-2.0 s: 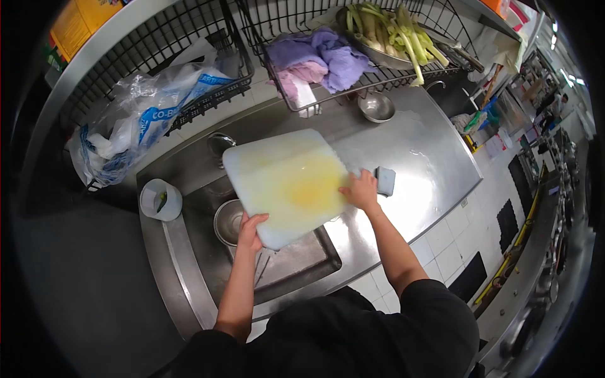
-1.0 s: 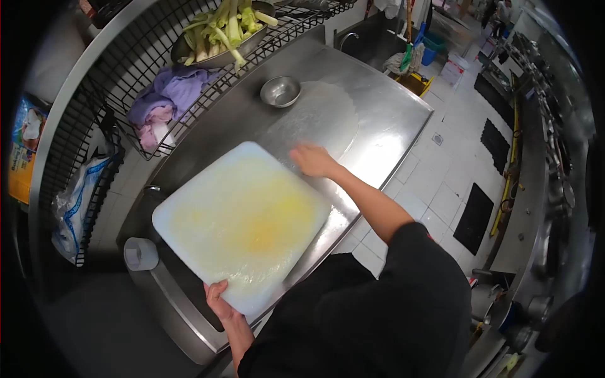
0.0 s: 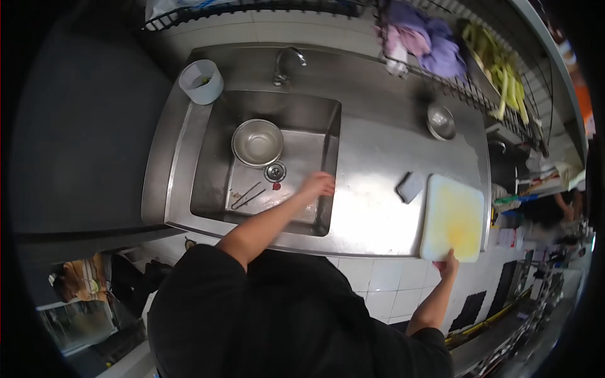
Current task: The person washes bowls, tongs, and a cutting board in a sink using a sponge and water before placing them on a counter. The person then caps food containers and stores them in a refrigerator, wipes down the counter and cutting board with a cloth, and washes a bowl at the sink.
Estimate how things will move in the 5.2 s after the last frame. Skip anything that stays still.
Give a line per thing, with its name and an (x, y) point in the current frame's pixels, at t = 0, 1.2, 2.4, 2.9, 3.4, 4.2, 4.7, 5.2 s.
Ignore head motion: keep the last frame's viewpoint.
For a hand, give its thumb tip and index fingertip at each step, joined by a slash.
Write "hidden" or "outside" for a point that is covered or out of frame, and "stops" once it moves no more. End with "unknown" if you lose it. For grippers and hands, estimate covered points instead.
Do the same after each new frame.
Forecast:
steel mixing bowl: (257, 143) (308, 119) (322, 113) (359, 108) (408, 151) hidden hidden hidden
steel mixing bowl: hidden (239, 128) (259, 147) (286, 132) (309, 108) (407, 126) (308, 138) (461, 195)
left hand: (332, 179)/(333, 178) (273, 121)/(273, 121) (247, 163)/(240, 162) (258, 135)/(258, 133) (274, 113)/(275, 115) (375, 118)/(375, 115) (254, 161)/(251, 163) (244, 147)/(242, 143)
right hand: (450, 249)/(444, 250) (322, 103)/(321, 107) (332, 117)/(332, 107) (371, 129)/(384, 103) (376, 156)/(362, 164) (425, 159)/(442, 162) (333, 163)/(334, 159) (451, 218)/(452, 214)

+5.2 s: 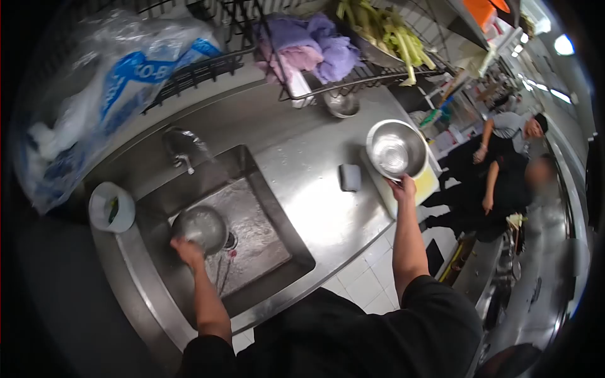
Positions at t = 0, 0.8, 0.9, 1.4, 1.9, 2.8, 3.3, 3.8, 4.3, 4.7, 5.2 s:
steel mixing bowl: (200, 230) (215, 183) (221, 179) (281, 162) (317, 162) (253, 187) (405, 133) (403, 140) stops
perforated steel bowl: hidden (215, 236) (215, 236) (217, 220) (232, 182) (272, 201) hidden hidden hidden hidden hidden
metal tongs: (222, 274) (222, 274) (222, 274) (222, 274) (222, 274) (222, 274) (222, 274) (218, 282) (236, 229) (230, 167) (247, 181)
left hand: (188, 241)/(184, 238) (182, 197)/(191, 202) (181, 214)/(192, 217) (212, 239)/(211, 234) (205, 192)/(205, 192) (243, 193)/(227, 188) (392, 162)/(385, 155) (223, 262)/(215, 262) (228, 206)/(222, 202) (210, 148)/(220, 150) (201, 156)/(204, 164)
right hand: (400, 174)/(398, 170) (241, 184)/(235, 186) (242, 182)/(236, 183) (301, 179)/(306, 148) (336, 192)/(351, 163) (304, 191)/(305, 164) (427, 156)/(439, 145) (378, 183)/(376, 183) (213, 157)/(210, 162) (224, 173)/(236, 179) (262, 196)/(274, 195)

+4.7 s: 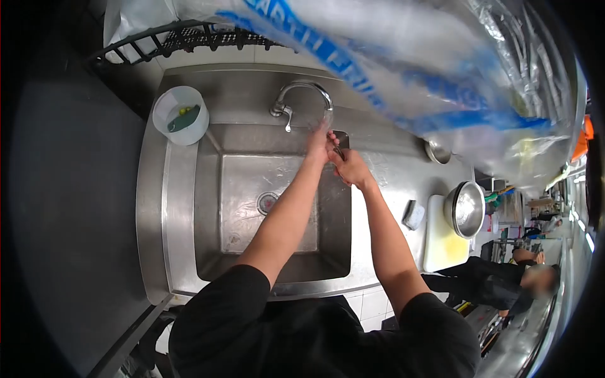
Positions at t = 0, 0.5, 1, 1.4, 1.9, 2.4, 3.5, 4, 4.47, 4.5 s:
white cutting board with yellow stain: (445, 238) (445, 238) (445, 238) (445, 238) (445, 238) (445, 238) (447, 238) (445, 244) (471, 247) (474, 247)
steel mixing bowl: (466, 209) (466, 209) (466, 209) (466, 209) (466, 209) (466, 209) (466, 208) (464, 215) (503, 226) (510, 229)
metal tongs: (336, 149) (350, 173) (355, 210) (351, 232) (344, 219) (367, 249) hidden (434, 213) (492, 209) (492, 209)
small red food scrap: hidden hidden hidden (273, 200) (242, 171) (191, 117) hidden hidden hidden hidden
left hand: (321, 119)/(328, 126) (303, 120)/(301, 128) (274, 198)/(273, 198) (276, 200)/(276, 201) (194, 105)/(190, 95) (295, 99)/(292, 107) (450, 201)/(444, 198) (449, 204)/(445, 200) (488, 209)/(493, 209) (493, 213)/(498, 215)
right hand: (331, 152)/(336, 164) (357, 195)/(365, 199) (375, 208)/(379, 208) (378, 227)/(377, 223) (364, 230)/(357, 231) (380, 259)/(371, 259) (455, 259)/(446, 258) (450, 265)/(448, 260) (484, 260)/(485, 252) (489, 258)/(490, 251)

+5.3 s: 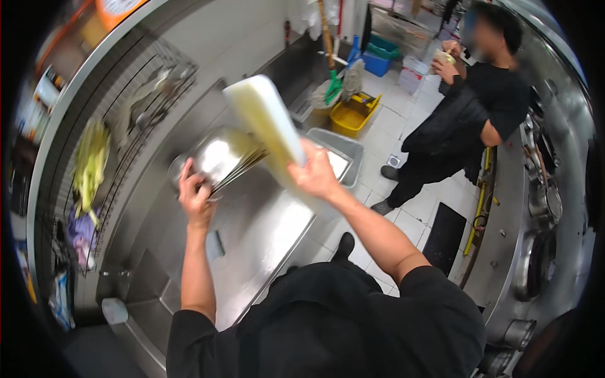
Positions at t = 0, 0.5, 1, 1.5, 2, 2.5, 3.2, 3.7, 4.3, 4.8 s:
white cutting board with yellow stain: (271, 137) (335, 70) (395, 44) (426, 69) (434, 99) (423, 69) outside outside outside outside
steel mixing bowl: (225, 160) (322, 75) (383, 36) (406, 36) (404, 37) (404, 24) (370, 2) outside outside outside
metal tongs: hidden hidden hidden hidden hidden hidden (358, 2) outside outside outside
left hand: (209, 183)/(207, 188) (279, 107)/(282, 112) (367, 52)/(367, 50) (394, 45)/(394, 43) (394, 46)/(396, 44) (397, 31)/(397, 29) (361, 4)/(358, 1) (331, 1)/outside outside outside
right hand: (292, 163)/(287, 143) (366, 99)/(362, 75) (405, 61)/(407, 52) (429, 70)/(429, 68) (437, 100)/(438, 100) (430, 76)/(429, 76) outside outside outside/(400, 0) outside

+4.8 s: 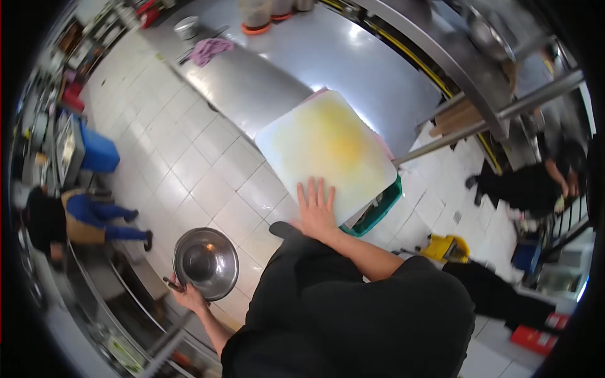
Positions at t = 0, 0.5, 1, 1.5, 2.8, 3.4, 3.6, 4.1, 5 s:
white cutting board with yellow stain: (326, 157) (324, 149) (325, 151) (327, 153) (325, 141) (326, 123) (326, 123) (326, 123) (331, 144)
steel mixing bowl: (205, 264) (178, 213) (220, 78) (226, 70) stops
metal tongs: (174, 284) (148, 206) (197, 114) (244, 128) (235, 104) (192, 51) (200, 32) (264, 72) (268, 113)
purple wiping cloth: (210, 50) (210, 50) (210, 50) (210, 50) (210, 50) (209, 47) (219, 37) (356, 94) (386, 159)
left hand: (186, 281)/(174, 271) (156, 214)/(150, 201) (197, 91)/(199, 94) (259, 113)/(252, 112) (245, 113)/(240, 115) (203, 51)/(201, 46) (208, 34)/(208, 31) (282, 74)/(285, 65) (285, 113)/(286, 110)
right hand: (293, 215)/(304, 182) (294, 197)/(306, 175) (335, 202)/(343, 206) (326, 207)/(333, 217) (345, 156)/(356, 163) (207, 34)/(215, 34) (224, 18)/(233, 21) (347, 70)/(355, 71) (346, 142)/(355, 139)

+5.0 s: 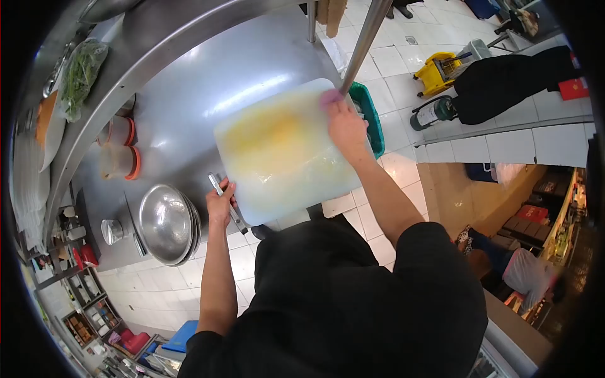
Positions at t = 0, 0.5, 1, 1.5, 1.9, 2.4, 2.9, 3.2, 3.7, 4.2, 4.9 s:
steel mixing bowl: (167, 224) (167, 224) (167, 224) (167, 224) (167, 224) (168, 223) (142, 228) (101, 210) (97, 173) (97, 178) (97, 178)
perforated steel bowl: hidden hidden hidden hidden hidden hidden hidden (108, 260) (177, 208) (163, 195) (234, 70)
metal tongs: (227, 202) (220, 195) (220, 193) (278, 155) (278, 155) (279, 142) (159, 185) (126, 201) (99, 174) stops
purple wiping cloth: (332, 101) (346, 133) (375, 143) (337, 133) (314, 136) (322, 145) stops
left hand: (234, 184)/(230, 179) (231, 178)/(227, 181) (233, 180)/(227, 180) (259, 146)/(249, 145) (271, 218)/(249, 195) (154, 244)/(146, 244) (127, 231)/(126, 228) (96, 232)/(97, 226) (100, 188)/(103, 185) (146, 200)/(148, 191) (109, 171)/(113, 177)
right hand: (294, 140)/(294, 127) (334, 153)/(332, 142) (379, 156)/(377, 151) (343, 128)/(344, 110) (310, 167)/(314, 150) (271, 159)/(289, 150) (153, 224)/(159, 216) (90, 235)/(85, 214) (186, 198)/(196, 189) (196, 172)/(203, 151) (184, 117)/(189, 117)

